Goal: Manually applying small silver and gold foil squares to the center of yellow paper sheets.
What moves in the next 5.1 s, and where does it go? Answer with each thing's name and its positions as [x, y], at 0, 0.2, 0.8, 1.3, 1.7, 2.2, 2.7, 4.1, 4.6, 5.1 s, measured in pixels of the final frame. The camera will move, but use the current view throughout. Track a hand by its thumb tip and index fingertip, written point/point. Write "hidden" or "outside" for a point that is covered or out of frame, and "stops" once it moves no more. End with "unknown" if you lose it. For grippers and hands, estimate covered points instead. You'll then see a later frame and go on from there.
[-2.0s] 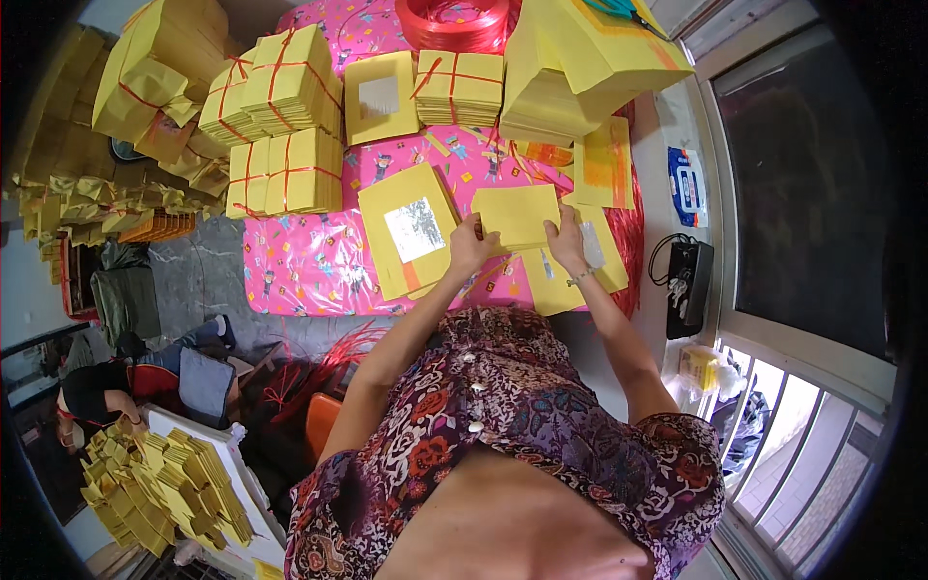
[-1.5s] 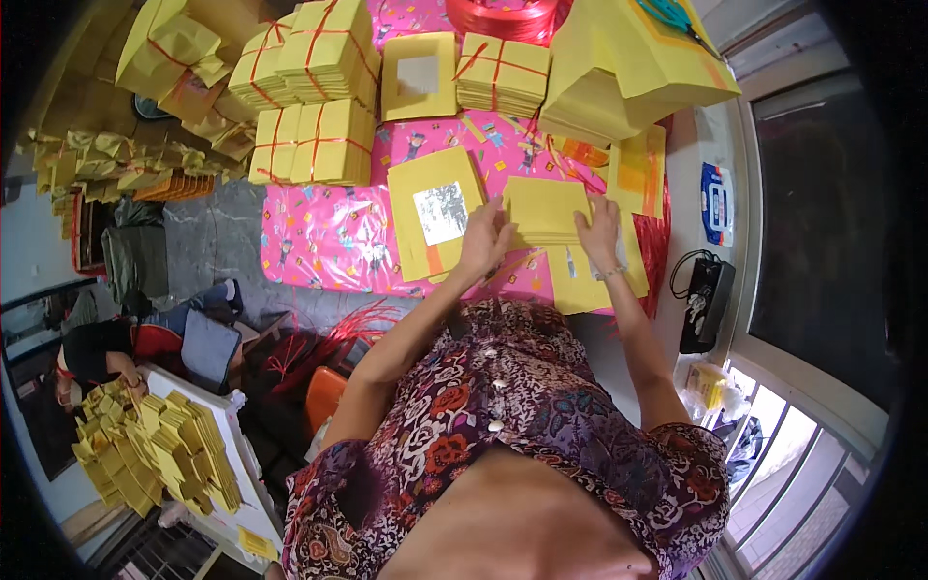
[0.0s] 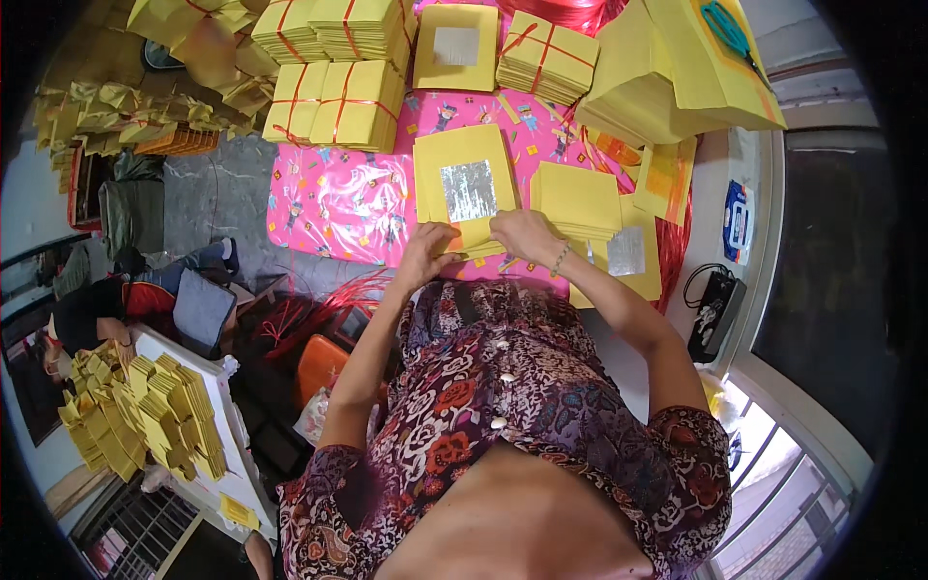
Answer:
batch of yellow foil-square sheets: [465, 188] [464, 189] [466, 189] [464, 187] [465, 187] [464, 186] [465, 186] [463, 157] stops
left hand: [456, 258]/[455, 234] [455, 258]/[455, 236] [454, 255]/[453, 234] [450, 244]/[450, 235] [452, 248]/[451, 234] [452, 250]/[450, 232] [447, 242]/[449, 235] [472, 214]/[469, 176] [482, 206]/[469, 160] [485, 207]/[470, 162]
right hand: [492, 237]/[502, 233] [490, 236]/[500, 232] [492, 234]/[497, 230] [494, 229]/[500, 230] [496, 227]/[500, 229] [495, 228]/[500, 229] [496, 227]/[500, 230] [476, 149]/[476, 139] [466, 143]/[464, 130] [465, 147]/[463, 133]

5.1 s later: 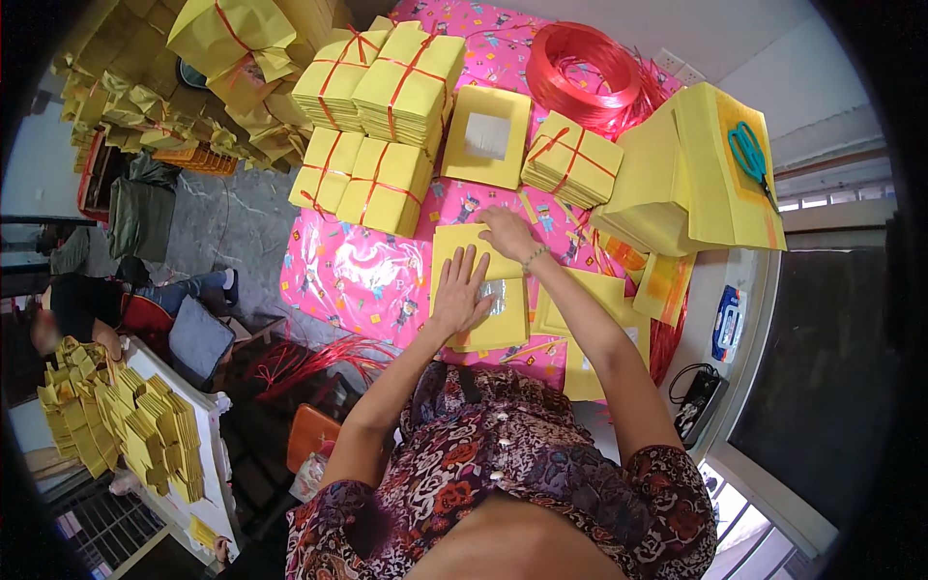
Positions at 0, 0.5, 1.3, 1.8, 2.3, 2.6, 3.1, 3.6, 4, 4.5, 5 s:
batch of yellow foil-square sheets: [480, 251] [480, 249] [479, 246] [478, 241] [467, 232] [502, 225] [576, 287] [570, 292] [570, 294] [577, 292] [582, 292]
batch of yellow foil-square sheets: hidden hidden hidden hidden [502, 309] [502, 309] [502, 309] [502, 309] [502, 309] [502, 309] [485, 295]
left hand: [494, 298]/[485, 254] [498, 306]/[485, 255] [491, 308]/[483, 255] [481, 303]/[476, 251] [434, 246]/[422, 239] [469, 253]/[462, 233] [547, 300]/[544, 285] [545, 309]/[536, 286] [556, 331]/[561, 311] [514, 320]/[525, 306] [456, 339]/[459, 319]
right hand: [481, 236]/[481, 222] [482, 232]/[485, 217] [492, 278]/[499, 271] [488, 278]/[491, 263] [485, 265]/[484, 261] [542, 242]/[563, 222] [600, 299]/[615, 286] [595, 306]/[612, 292] [586, 307]/[602, 294] [585, 305]/[591, 295] [497, 333]/[493, 317]

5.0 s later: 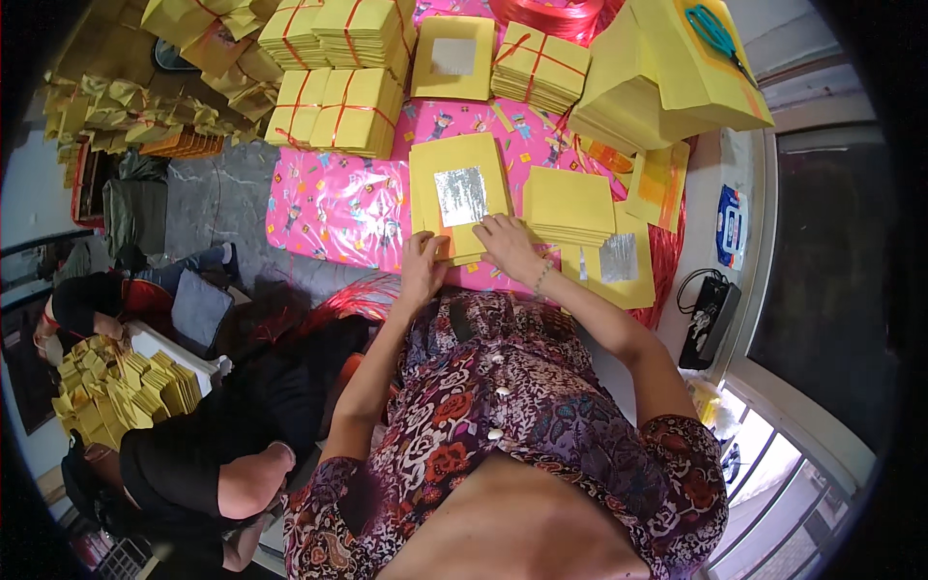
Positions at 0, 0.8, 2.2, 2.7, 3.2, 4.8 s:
left hand: [444, 261]/[444, 238] [442, 261]/[441, 240] [440, 257]/[440, 239] [440, 257]/[440, 239] [437, 250]/[437, 239] [438, 238]/[431, 230]
right hand: [487, 251]/[480, 233] [483, 243]/[488, 241] [483, 235]/[488, 237] [483, 236]/[488, 237] [481, 235]/[486, 234] [462, 236]/[469, 234]

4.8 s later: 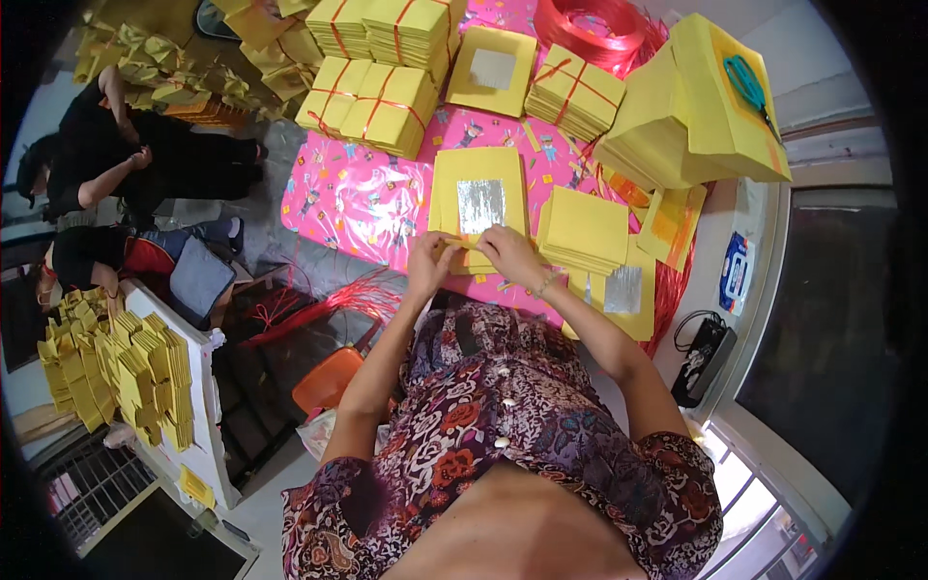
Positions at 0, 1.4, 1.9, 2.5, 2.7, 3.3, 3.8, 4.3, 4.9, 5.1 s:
batch of yellow foil-square sheets: [480, 202] [486, 184] [485, 184] [480, 173] [481, 172] [484, 174] [479, 160] [561, 181] [579, 227] [581, 229]
left hand: [455, 247]/[448, 237] [496, 232]/[496, 188] [502, 237]/[496, 189] [495, 239]/[489, 184] [492, 237]/[485, 183] [485, 243]/[485, 187] [449, 172]/[438, 168] [537, 201]/[527, 178] [554, 240]/[547, 218] [555, 241]/[545, 218]
right hand: [479, 249]/[486, 248] [485, 166]/[482, 156] [483, 165]/[482, 153] [494, 194]/[498, 189] [494, 199]/[500, 194] [489, 207]/[505, 195] [484, 193]/[493, 188] [595, 202]/[614, 191] [604, 249]/[621, 240] [602, 251]/[619, 242]

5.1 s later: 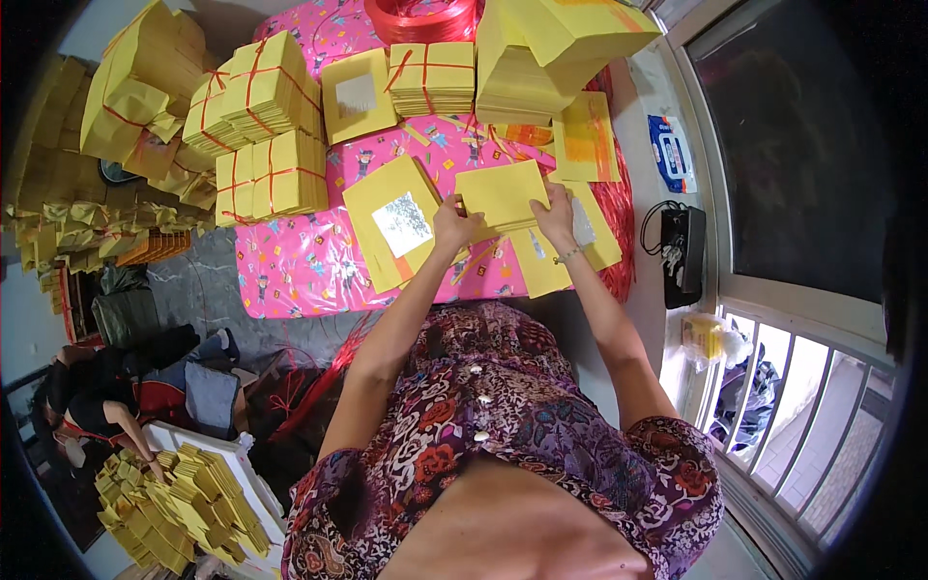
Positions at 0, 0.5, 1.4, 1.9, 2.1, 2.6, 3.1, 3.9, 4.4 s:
left hand: [480, 216]/[463, 201] [476, 215]/[451, 196] [423, 228]/[420, 220] [402, 272]/[397, 257] [404, 278]/[379, 264] [413, 284]/[379, 263] [405, 283]/[400, 271] [401, 277]/[398, 274] [404, 274]/[388, 272]
right hand: [530, 202]/[542, 186] [525, 201]/[535, 193] [536, 170]/[551, 158] [450, 259]/[439, 242] [452, 251]/[444, 220] [451, 255]/[442, 232] [438, 267]/[437, 257] [430, 258]/[435, 252] [430, 252]/[437, 250]

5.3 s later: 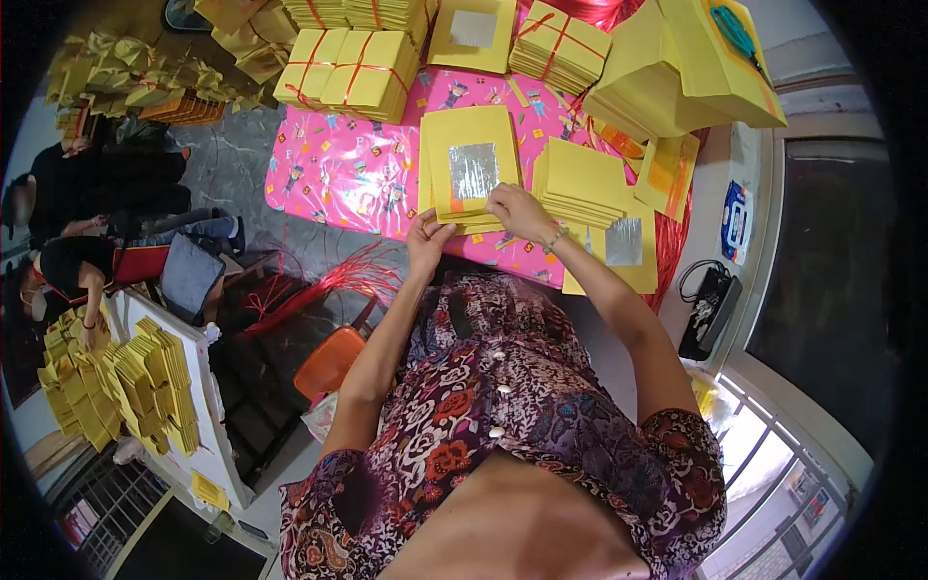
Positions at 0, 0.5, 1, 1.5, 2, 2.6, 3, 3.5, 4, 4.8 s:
batch of yellow foil-square sheets: [473, 167] [472, 166] [469, 167] [467, 164] [467, 150] [476, 145] [475, 148] [474, 150] [470, 144] [469, 138]
left hand: [452, 224]/[440, 209] [451, 225]/[440, 207] [450, 224]/[435, 204] [452, 209]/[449, 203] [463, 206]/[450, 172] [483, 190]/[484, 143] [485, 191]/[484, 144] [490, 195]/[484, 149] [488, 205]/[481, 151] [476, 204]/[473, 144]
right hand: [491, 207]/[495, 207] [490, 206]/[495, 205] [487, 207]/[492, 206] [487, 220]/[486, 206] [493, 158]/[488, 150] [480, 120]/[472, 113] [475, 126]/[471, 119] [476, 129]/[474, 120] [488, 164]/[492, 160] [478, 168]/[483, 155]

